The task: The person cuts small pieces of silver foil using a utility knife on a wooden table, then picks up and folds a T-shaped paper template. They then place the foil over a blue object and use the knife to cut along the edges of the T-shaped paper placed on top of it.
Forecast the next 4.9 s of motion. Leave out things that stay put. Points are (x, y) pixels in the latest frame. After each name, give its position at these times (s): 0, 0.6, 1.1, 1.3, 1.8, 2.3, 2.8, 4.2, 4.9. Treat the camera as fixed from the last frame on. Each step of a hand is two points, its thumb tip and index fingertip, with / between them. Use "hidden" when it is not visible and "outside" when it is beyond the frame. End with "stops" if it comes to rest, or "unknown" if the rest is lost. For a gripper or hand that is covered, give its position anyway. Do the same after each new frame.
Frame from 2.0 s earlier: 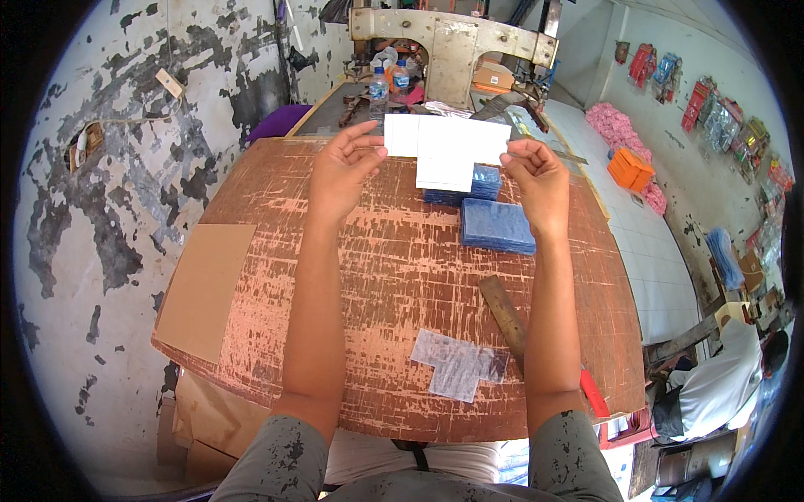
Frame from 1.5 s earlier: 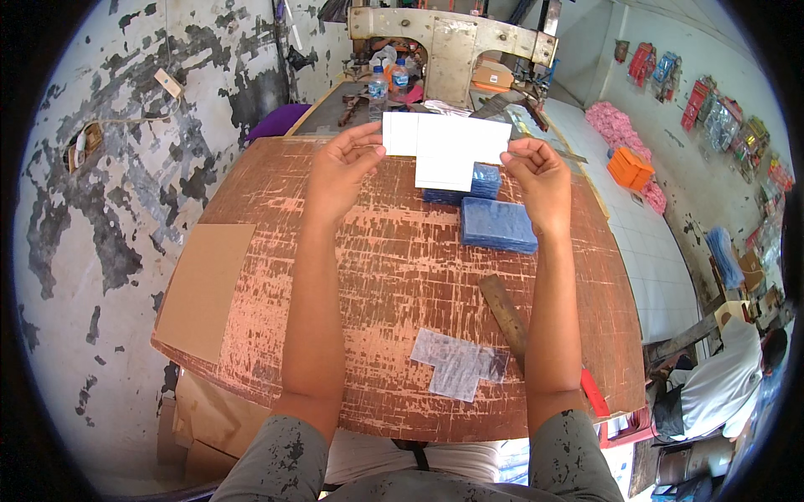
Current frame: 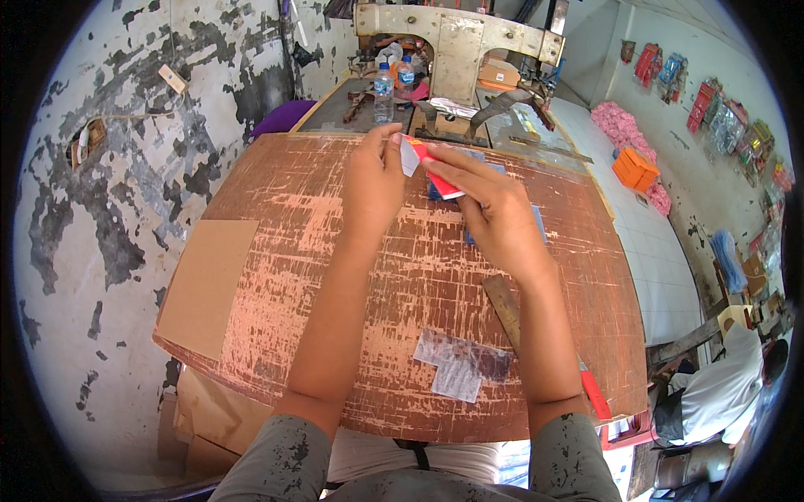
T-shaped paper template, white with red back: (430, 167) (434, 174) (438, 177) (436, 182) (443, 183) (448, 185) (475, 144) (458, 148) (455, 149)
left hand: (396, 138)/(397, 127) (408, 135)/(408, 128) (412, 140)/(415, 143) (405, 142)/(416, 138) (402, 150)/(416, 126) (401, 152)/(413, 118) (409, 132)/(410, 120) (391, 134)/(397, 136) (390, 134)/(393, 132)
right hand: (463, 190)/(438, 154) (454, 199)/(423, 159) (463, 208)/(426, 162) (460, 214)/(421, 173) (461, 228)/(416, 200) (474, 224)/(429, 202) (516, 146)/(512, 141) (521, 146)/(520, 146) (518, 149)/(517, 147)

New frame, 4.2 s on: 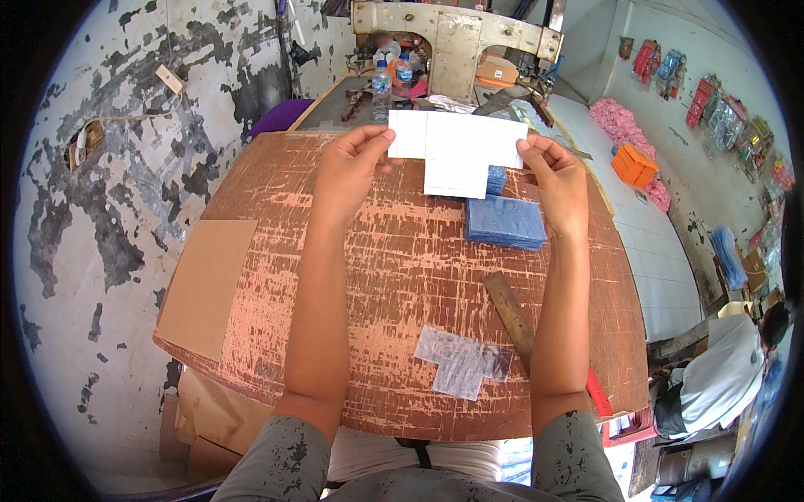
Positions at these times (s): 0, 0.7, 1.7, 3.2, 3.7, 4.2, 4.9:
left hand: (390, 132)/(396, 133) (389, 132)/(391, 129) (388, 124)/(387, 113) (387, 128)/(389, 123) (392, 130)/(394, 125) (399, 135)/(401, 129) (396, 144)/(396, 137)

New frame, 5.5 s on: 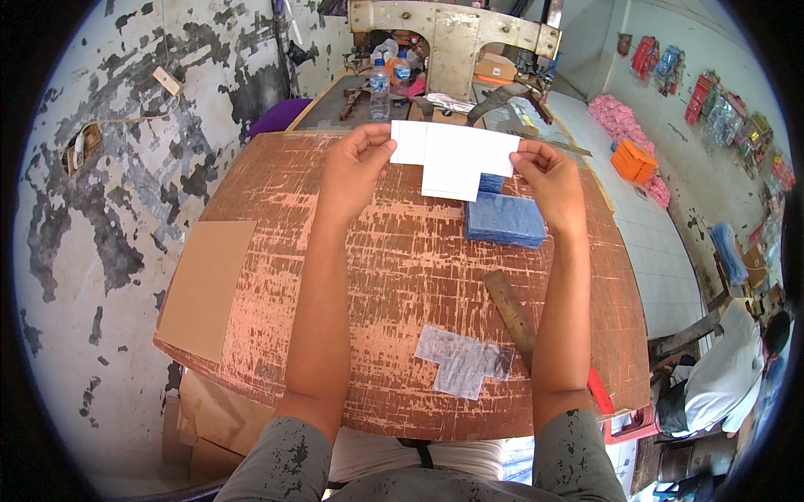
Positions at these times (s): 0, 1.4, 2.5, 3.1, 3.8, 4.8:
T-shaped paper template, white with red back: (452, 153) (453, 153) (447, 185) (453, 228) (450, 218) (460, 231)
left hand: (394, 142)/(394, 132) (392, 137)/(391, 128) (400, 139)/(403, 132) (457, 177)/(460, 154) (449, 170)/(450, 151) (452, 183)/(456, 166)
right hand: (514, 157)/(512, 152) (515, 155)/(513, 149) (499, 156)/(506, 129) (473, 176)/(473, 162) (468, 176)/(470, 151) (482, 162)/(481, 153)

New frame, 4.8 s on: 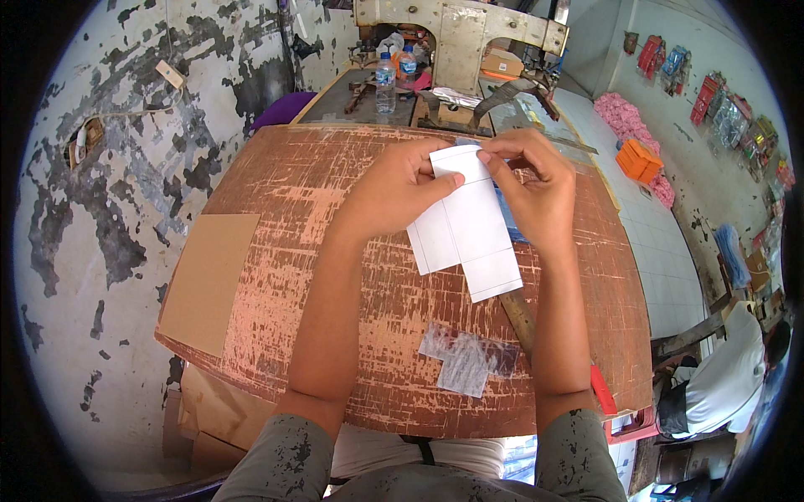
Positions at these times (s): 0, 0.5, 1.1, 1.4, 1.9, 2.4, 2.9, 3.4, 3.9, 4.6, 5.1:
T-shaped paper template, white with red back: (467, 226) (470, 222) (467, 221) (465, 217) (471, 181) (461, 166) (428, 218) (397, 277) stops
T-shaped clear plastic foil piece: (466, 356) (466, 356) (466, 356) (466, 356) (466, 356) (466, 356) (466, 356) (466, 356) (460, 357) (460, 150) (459, 155)
left hand: (460, 177)/(463, 161) (460, 180)/(463, 164) (460, 180)/(459, 169) (453, 173)/(451, 160) (423, 136)/(423, 138) (389, 137)/(391, 140) (350, 131)/(351, 128) (360, 127)/(366, 125) (353, 125)/(359, 119) (334, 128)/(340, 125) (329, 126)/(335, 124)
right hand: (490, 157)/(490, 147) (484, 161)/(486, 148) (488, 162)/(483, 150) (479, 164)/(478, 143) (501, 187)/(503, 168) (528, 166)/(528, 150) (484, 197)/(482, 188) (459, 281)/(463, 267) (484, 356)/(483, 328) (485, 150)/(477, 140) (482, 167)/(480, 155)

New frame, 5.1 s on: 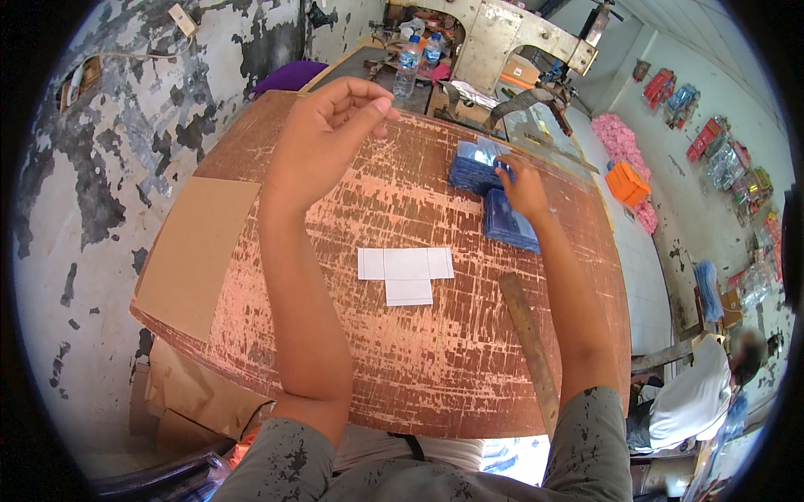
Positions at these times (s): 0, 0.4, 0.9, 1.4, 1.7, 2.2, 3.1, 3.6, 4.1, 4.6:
left hand: (386, 101)/(387, 100) (424, 125)/(417, 116) (465, 166)/(450, 144) (468, 173)/(470, 140) (461, 171)/(468, 145) (462, 176)/(471, 145) (461, 492)/(473, 471) outside/(361, 417) outside/(478, 472) outside/(454, 466)
right hand: (500, 170)/(500, 158) (509, 170)/(515, 154) (509, 183)/(525, 158) (512, 187)/(511, 154) (514, 191)/(511, 160) (515, 192)/(512, 160) (411, 466)/(399, 429) outside/(374, 461) (476, 420)/(446, 390) (529, 457)/(479, 404)

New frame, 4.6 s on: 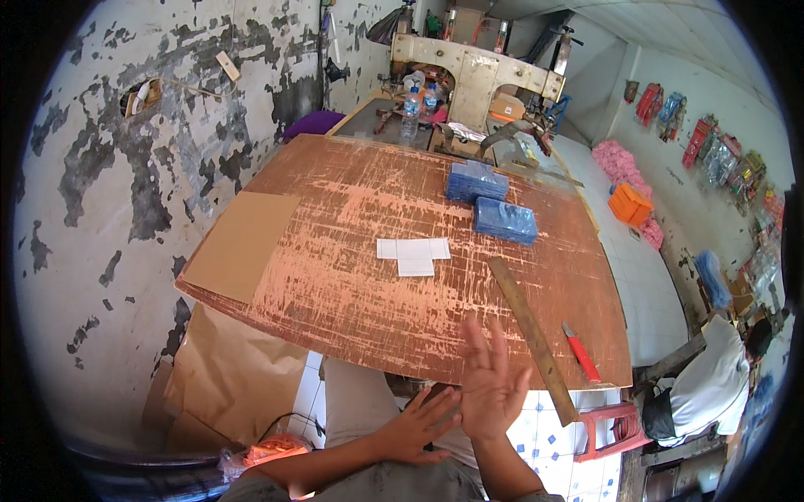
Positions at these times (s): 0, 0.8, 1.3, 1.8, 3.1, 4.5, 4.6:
thin bunch of rectangular blue plastic sheets: hidden hidden (505, 216) (505, 215) (447, 330) (461, 311) (461, 311)
left hand: (450, 460)/(459, 407) (349, 333)/(349, 311) (353, 331)/(350, 310) (355, 329)/(353, 311) (432, 324)/(435, 313) (455, 359)/(467, 331) (456, 359)/(467, 332)
right hand: (519, 368)/(471, 326) (512, 257)/(517, 234) (497, 242)/(499, 216) (502, 236)/(500, 218) (452, 326)/(476, 295) (456, 354)/(463, 316) (455, 355)/(464, 319)

